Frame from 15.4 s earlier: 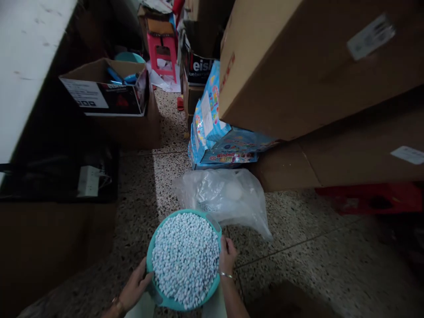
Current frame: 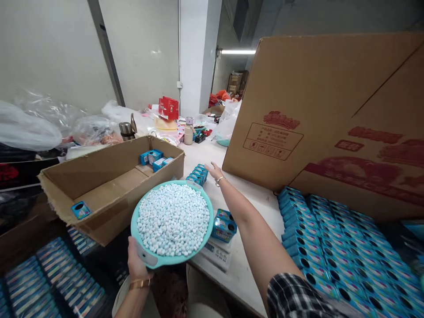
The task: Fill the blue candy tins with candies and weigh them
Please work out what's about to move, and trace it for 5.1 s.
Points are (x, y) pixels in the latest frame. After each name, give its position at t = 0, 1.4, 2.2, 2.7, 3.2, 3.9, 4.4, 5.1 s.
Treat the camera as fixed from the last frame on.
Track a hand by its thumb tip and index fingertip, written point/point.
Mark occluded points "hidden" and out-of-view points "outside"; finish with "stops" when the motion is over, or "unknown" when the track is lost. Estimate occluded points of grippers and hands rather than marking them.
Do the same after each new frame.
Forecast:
teal basket of candies: (173, 220) (182, 203) stops
row of blue candy tins: (197, 175) (202, 172) (205, 172) (208, 172) (208, 172) (232, 183) (267, 199) (270, 197)
left hand: (133, 237)/(138, 231) (179, 159)/(175, 158) (208, 175)/(202, 177) unknown
right hand: (204, 166)/(210, 163) (209, 164)/(212, 161) (211, 164)/(213, 164) (217, 164)/(220, 164) (217, 164)/(218, 165) unknown

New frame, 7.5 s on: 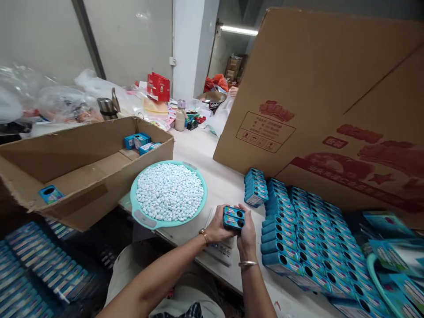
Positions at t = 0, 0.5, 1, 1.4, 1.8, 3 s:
teal basket of candies: (170, 192) (170, 194) (185, 188) stops
small bunch of blue candy tins: (233, 218) (133, 231) (121, 216) (141, 185) (163, 187) (181, 161)
left hand: (239, 235)/(231, 205) (147, 238)/(127, 216) (133, 214)/(117, 200) (147, 196)/(137, 176) (161, 195)/(162, 181) (186, 170)/(178, 155)
right hand: (252, 211)/(241, 205) (199, 176)/(199, 180) (209, 173)/(209, 177) (186, 192)/(190, 173) (175, 188)/(174, 175) (187, 143)/(187, 144)

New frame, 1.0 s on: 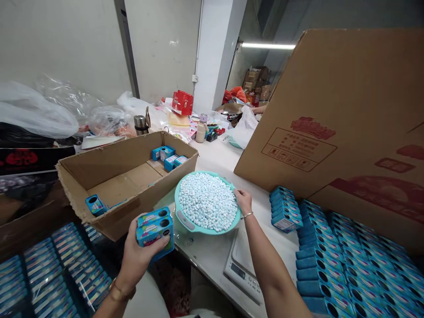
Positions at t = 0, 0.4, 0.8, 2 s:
small bunch of blue candy tins: (156, 231) (173, 201) (191, 202) (208, 176)
left hand: (168, 232)/(152, 215) (179, 212)/(169, 191) (189, 211)/(189, 196) (213, 185)/(206, 171)
right hand: (233, 188)/(232, 192) (213, 210)/(217, 190) (202, 203)/(200, 190) (215, 159)/(216, 160)

